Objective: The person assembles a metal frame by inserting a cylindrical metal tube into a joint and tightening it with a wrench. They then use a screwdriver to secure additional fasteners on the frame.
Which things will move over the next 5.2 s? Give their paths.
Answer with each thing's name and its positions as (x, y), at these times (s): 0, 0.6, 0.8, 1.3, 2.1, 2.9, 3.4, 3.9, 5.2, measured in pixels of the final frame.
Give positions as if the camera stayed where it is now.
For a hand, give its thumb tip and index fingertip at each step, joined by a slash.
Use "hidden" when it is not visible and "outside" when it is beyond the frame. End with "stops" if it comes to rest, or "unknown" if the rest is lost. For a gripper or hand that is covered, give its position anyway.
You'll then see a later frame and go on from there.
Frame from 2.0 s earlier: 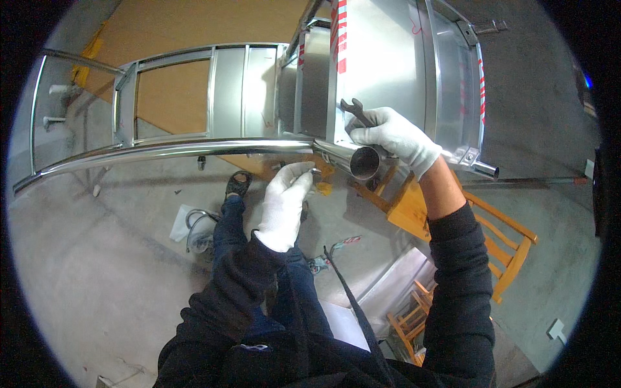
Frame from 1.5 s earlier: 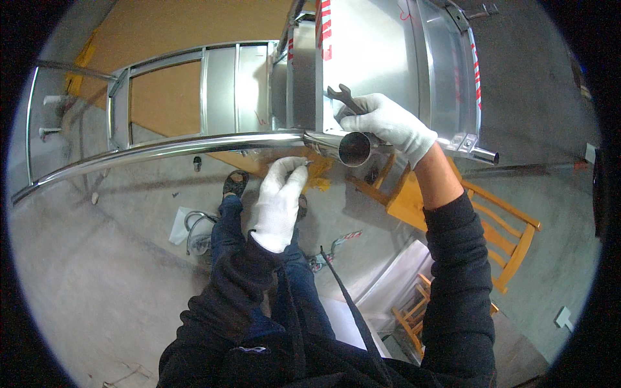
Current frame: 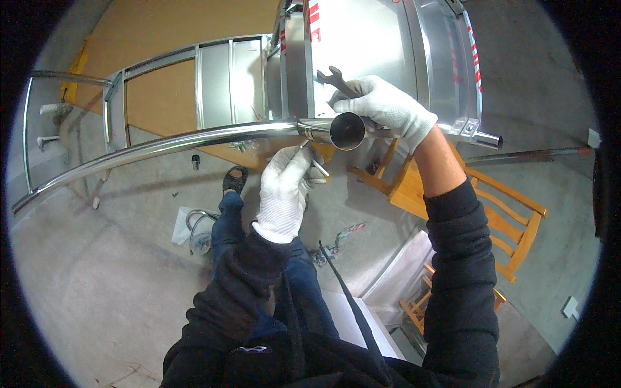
small silver hex key: (315, 164) (318, 165) (319, 163) (319, 164) (315, 157) (314, 157) (309, 156) (311, 157) (297, 149)
left hand: (302, 149)/(310, 148) (307, 151)/(313, 149) (310, 150)/(312, 148) (306, 147)/(312, 146) (295, 146)/(308, 145) (296, 147)/(301, 137) (313, 156)/(303, 139) (307, 155)/(308, 144) (299, 155)/(300, 140)

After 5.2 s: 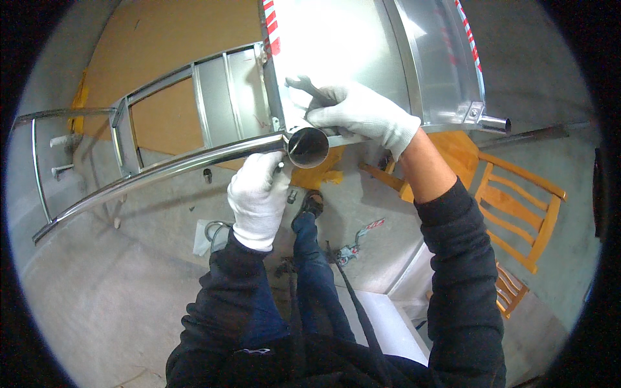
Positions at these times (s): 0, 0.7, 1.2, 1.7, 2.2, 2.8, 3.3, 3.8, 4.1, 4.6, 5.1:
small silver hex key: (281, 163) (265, 157) (278, 161) (278, 173) (273, 168) (280, 163) (279, 164) (275, 158) (275, 157) (274, 157) (275, 139)
left hand: (285, 169)/(282, 154) (284, 160)/(278, 153) (287, 161)/(281, 153) (292, 167)/(286, 158) (287, 164)/(282, 155) (291, 159)/(283, 153) (296, 159)/(285, 156) (300, 159)/(288, 151) (288, 159)/(282, 149) (274, 165)/(278, 144) (264, 160)/(278, 152)

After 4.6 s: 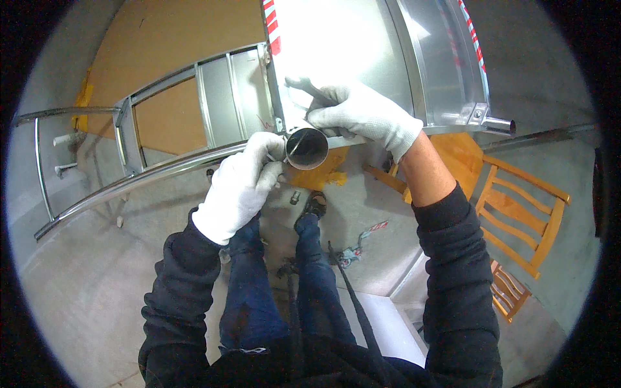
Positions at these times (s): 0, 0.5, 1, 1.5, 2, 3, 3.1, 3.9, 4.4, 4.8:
dark open-ended wrench: (325, 99) (325, 99) (325, 98) (326, 99) (324, 100) (330, 108) (327, 107) stops
small silver hex key: (275, 158) (276, 140) (277, 138) (275, 138) hidden hidden hidden hidden hidden hidden
left hand: (275, 166)/(279, 145) (265, 160)/(279, 153) (265, 158)/(271, 156) (268, 155)/(266, 150) (285, 161)/(280, 161) (287, 166)/(304, 183) (287, 166)/(304, 183) (292, 168)/(299, 189) (294, 170)/(305, 186) (293, 168)/(304, 186)
right hand: (311, 122)/(311, 120) (310, 122)/(308, 120) (311, 122)/(309, 120) (312, 124)/(310, 121) (313, 124)/(308, 119) (316, 129)/(296, 106) (314, 129)/(296, 108) (312, 129)/(304, 119) stops

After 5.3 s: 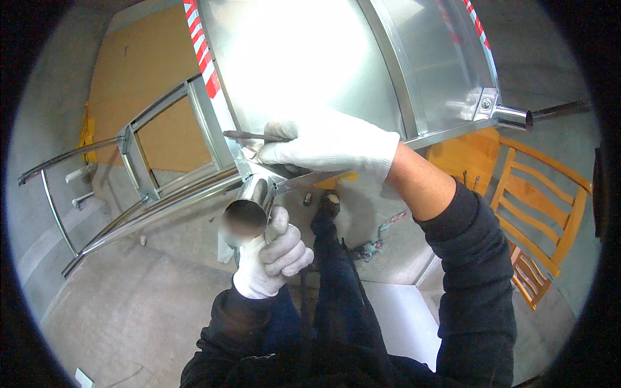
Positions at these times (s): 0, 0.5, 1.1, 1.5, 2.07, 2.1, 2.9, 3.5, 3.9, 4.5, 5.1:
dark open-ended wrench: (284, 140) (287, 137) (288, 138) (287, 135) (286, 138) (285, 137) (286, 136) (285, 134) (286, 136) (283, 129) (340, 93)
small silver hex key: hidden hidden hidden (269, 214) (266, 214) (266, 214) (264, 213) (263, 214) (263, 214) (252, 248) (227, 265)
left hand: (265, 210)/(275, 229) (260, 207)/(276, 229) (258, 206)/(274, 230) (252, 205)/(273, 230) (250, 206)/(276, 226) (250, 206)/(276, 226) (250, 207)/(277, 225) (250, 207)/(276, 227) (248, 207)/(277, 225) (235, 239)/(261, 259) (216, 250)/(236, 263)
right hand: (272, 164)/(268, 147) (269, 158)/(270, 146) (276, 161)/(266, 149) (271, 158)/(269, 145) (271, 162)/(267, 144) (269, 162)/(266, 144) (271, 165)/(267, 147) (269, 162)/(266, 143) (274, 163)/(267, 148) (260, 149)/(269, 132) (298, 224)/(309, 205)

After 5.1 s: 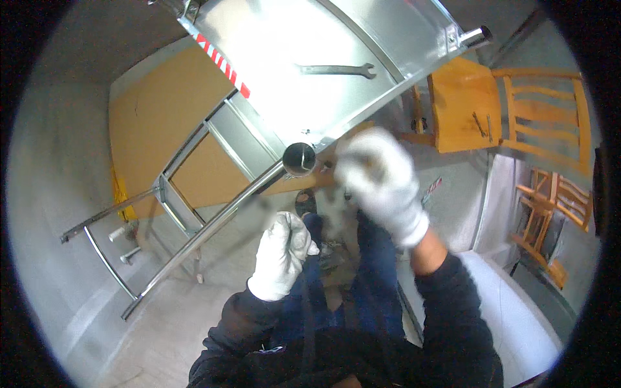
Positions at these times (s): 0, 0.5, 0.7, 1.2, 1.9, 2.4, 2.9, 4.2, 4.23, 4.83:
small silver hex key: (289, 231) (339, 226) (341, 241) (336, 236) (293, 177) (288, 165) (293, 166) stops
left hand: (278, 218)/(298, 229) (330, 235)/(332, 227) (342, 248)/(338, 233) (272, 161)/(303, 121) (303, 120)/(301, 116) (299, 117)/(303, 112) stops
right hand: (340, 169)/(344, 150) (340, 235)/(339, 227) (353, 236)/(350, 232) (341, 217)/(339, 217) (291, 186)/(292, 182) (282, 171)/(290, 171) (285, 172)/(296, 173) (295, 177)/(299, 175) (295, 178)/(300, 175) (289, 174)/(296, 175)

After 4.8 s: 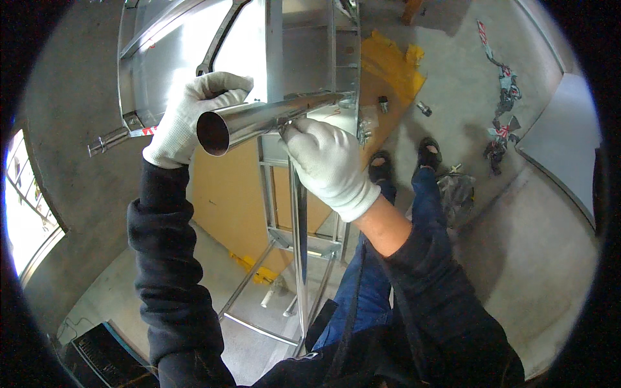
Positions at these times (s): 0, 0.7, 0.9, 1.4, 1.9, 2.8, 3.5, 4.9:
small silver hex key: (283, 133) (277, 135) (273, 136) (278, 135) (277, 134) (276, 134) (279, 146) (282, 135)
left hand: (240, 95)/(247, 88) (242, 96)/(245, 89) (241, 84)/(244, 87) (237, 91)/(239, 91) (251, 81)/(242, 89) (241, 87)/(233, 94) (242, 91)/(242, 97) (244, 87)/(244, 94)
right hand: (290, 146)/(293, 142) (291, 133)/(279, 135) (286, 134)/(276, 139) (289, 131)/(274, 139) (292, 128)/(277, 137) (291, 131)/(276, 138) (291, 150)/(277, 151) (293, 144)/(292, 135)

